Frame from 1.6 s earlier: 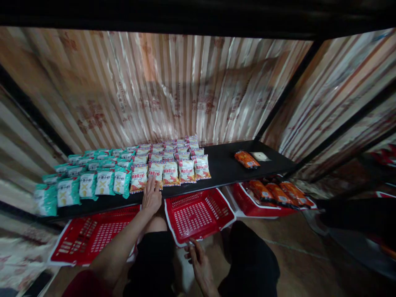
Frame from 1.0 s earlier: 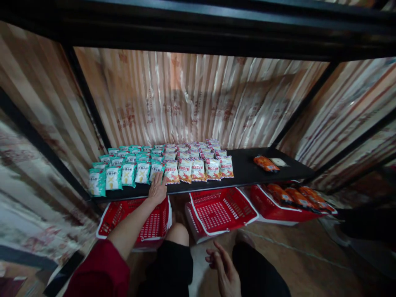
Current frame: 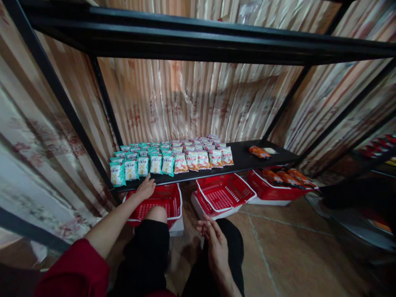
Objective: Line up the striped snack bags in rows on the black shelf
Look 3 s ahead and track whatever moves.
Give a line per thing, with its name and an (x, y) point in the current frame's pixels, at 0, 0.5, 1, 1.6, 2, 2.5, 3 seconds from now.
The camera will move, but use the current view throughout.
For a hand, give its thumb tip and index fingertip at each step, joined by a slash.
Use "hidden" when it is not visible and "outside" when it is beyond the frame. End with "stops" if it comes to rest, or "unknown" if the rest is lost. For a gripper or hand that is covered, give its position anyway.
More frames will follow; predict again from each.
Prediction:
left hand: (153, 183)/(154, 181) (141, 187)/(144, 183) (139, 203)/(143, 197) (140, 173)/(141, 163) (138, 171)/(139, 164) (139, 168)/(139, 160) (136, 171)/(137, 163)
right hand: (207, 222)/(204, 216) (178, 202)/(177, 200) (169, 209)/(167, 208) (161, 170)/(160, 163) (154, 165)/(151, 159) (150, 164)/(147, 158) (138, 164)/(134, 160)

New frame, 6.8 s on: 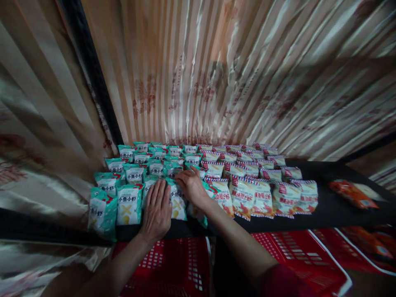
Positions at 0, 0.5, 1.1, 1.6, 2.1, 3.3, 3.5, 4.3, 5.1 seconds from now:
left hand: (169, 203)/(171, 187) (175, 213)/(177, 197) (187, 223)/(187, 207) (183, 225)/(187, 208) (160, 222)/(163, 208) (158, 217)/(160, 216) (159, 217)/(160, 217) (180, 223)/(188, 211) (180, 222)/(189, 209)
right hand: (177, 179)/(174, 180) (173, 176)/(172, 177) (173, 177)/(172, 179) (176, 177)/(173, 176) (175, 177)/(173, 176) (176, 179)/(174, 179) (175, 180)/(174, 181) (174, 179)/(170, 179) (211, 204)/(213, 187)

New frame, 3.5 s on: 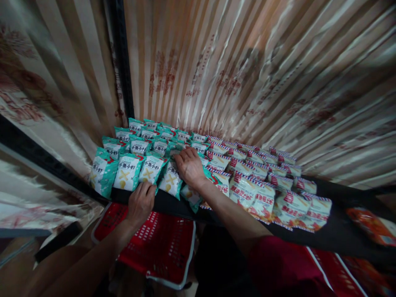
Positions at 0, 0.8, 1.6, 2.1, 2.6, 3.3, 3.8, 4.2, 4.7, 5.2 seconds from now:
teal and white snack bag: (172, 179) (171, 177) (174, 179) (173, 178) (174, 179) (174, 178) (179, 176) (180, 182) stops
left hand: (154, 189)/(155, 191) (173, 200)/(183, 191) (173, 200)/(184, 190) (174, 199)/(184, 190) (184, 207)/(194, 196) (186, 207)/(192, 196) (182, 196)/(189, 188) (183, 164)/(186, 154) (189, 156)/(186, 150) (183, 152)/(183, 148)
right hand: (177, 160)/(175, 161) (176, 159)/(172, 158) (208, 191)/(214, 175) (209, 191)/(214, 174) (211, 181)/(214, 166) (208, 161)/(202, 157) (211, 162)/(210, 155) (206, 163)/(203, 158) unknown

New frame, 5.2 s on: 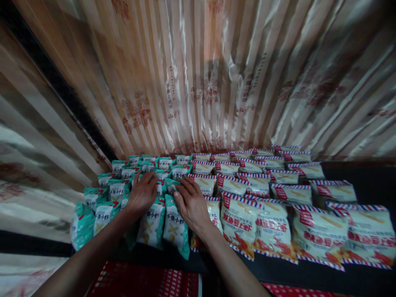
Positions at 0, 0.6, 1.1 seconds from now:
left hand: (156, 185)/(159, 178) (151, 186)/(153, 178) (165, 183)/(168, 178)

